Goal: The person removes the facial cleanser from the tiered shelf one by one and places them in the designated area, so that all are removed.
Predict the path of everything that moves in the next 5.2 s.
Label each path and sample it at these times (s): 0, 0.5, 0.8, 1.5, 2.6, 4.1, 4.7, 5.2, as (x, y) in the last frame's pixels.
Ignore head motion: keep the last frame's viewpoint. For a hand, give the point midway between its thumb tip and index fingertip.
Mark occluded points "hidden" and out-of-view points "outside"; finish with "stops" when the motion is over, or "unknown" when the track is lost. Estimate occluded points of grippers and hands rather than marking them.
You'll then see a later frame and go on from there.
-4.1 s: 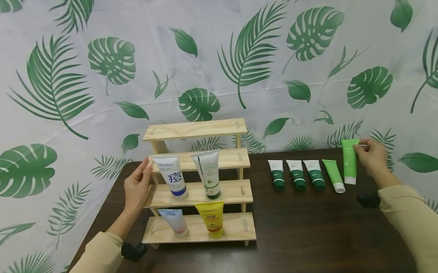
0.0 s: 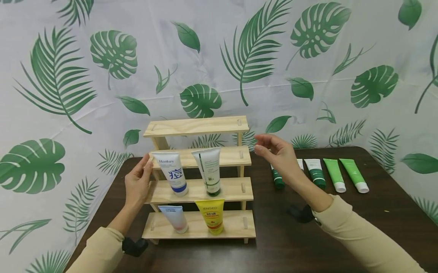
large white tube with dark green cap: (209, 172) (209, 172) (209, 172) (210, 172) (210, 171) (285, 186) (290, 212) (290, 217)
right hand: (257, 142) (240, 151) (231, 154) (218, 159) (216, 161) (291, 171) (292, 195) (292, 201)

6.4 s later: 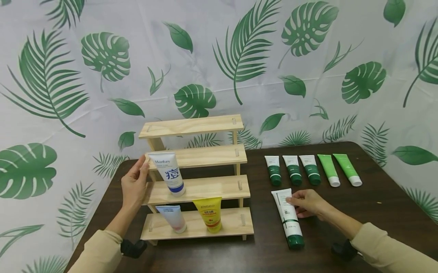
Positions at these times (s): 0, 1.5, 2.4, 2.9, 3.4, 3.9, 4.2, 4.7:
white tube with blue print: (169, 174) (169, 174) (169, 174) (169, 174) (169, 173) (169, 173) (171, 174) (190, 170)
right hand: (289, 201) (268, 166) (194, 156) (179, 158) (172, 160) (173, 161) (176, 161) (196, 156)

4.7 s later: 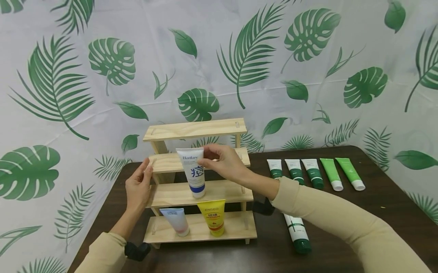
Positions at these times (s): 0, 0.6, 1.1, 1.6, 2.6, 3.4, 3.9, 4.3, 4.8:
white tube with blue print: (194, 173) (241, 168) (281, 172) (302, 183) (316, 214) (317, 218) stops
right hand: (200, 159) (248, 151) (288, 152) (309, 163) (317, 193) (319, 196) stops

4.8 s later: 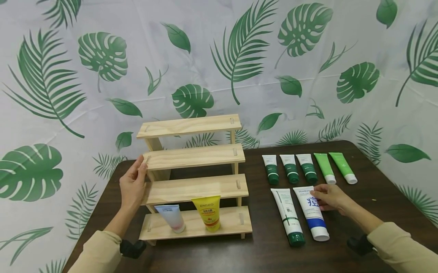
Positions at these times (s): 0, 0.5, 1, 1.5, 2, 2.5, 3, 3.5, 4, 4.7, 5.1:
yellow tube: (208, 214) (208, 214) (208, 214) (208, 214) (208, 214) (209, 213) (209, 213) (217, 209) (256, 195) (310, 184) (327, 192)
right hand: (315, 191) (318, 189) (287, 172) (245, 184) (224, 195) (216, 201) (216, 202) (226, 196) (264, 179) (319, 164) (333, 171)

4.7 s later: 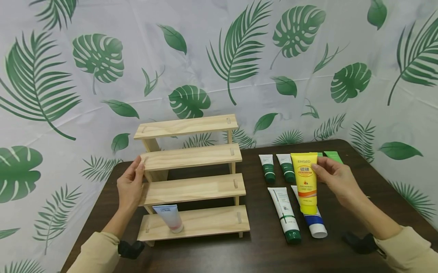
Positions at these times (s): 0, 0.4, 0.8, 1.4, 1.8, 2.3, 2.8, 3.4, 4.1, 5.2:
yellow tube: (306, 183) (323, 191) (333, 198) (333, 206) (333, 207) (333, 207) (334, 208) (334, 208) (335, 208) (338, 220)
right hand: (314, 162) (329, 169) (337, 177) (336, 185) (335, 186) (335, 187) (336, 187) (336, 187) (337, 188) (292, 166)

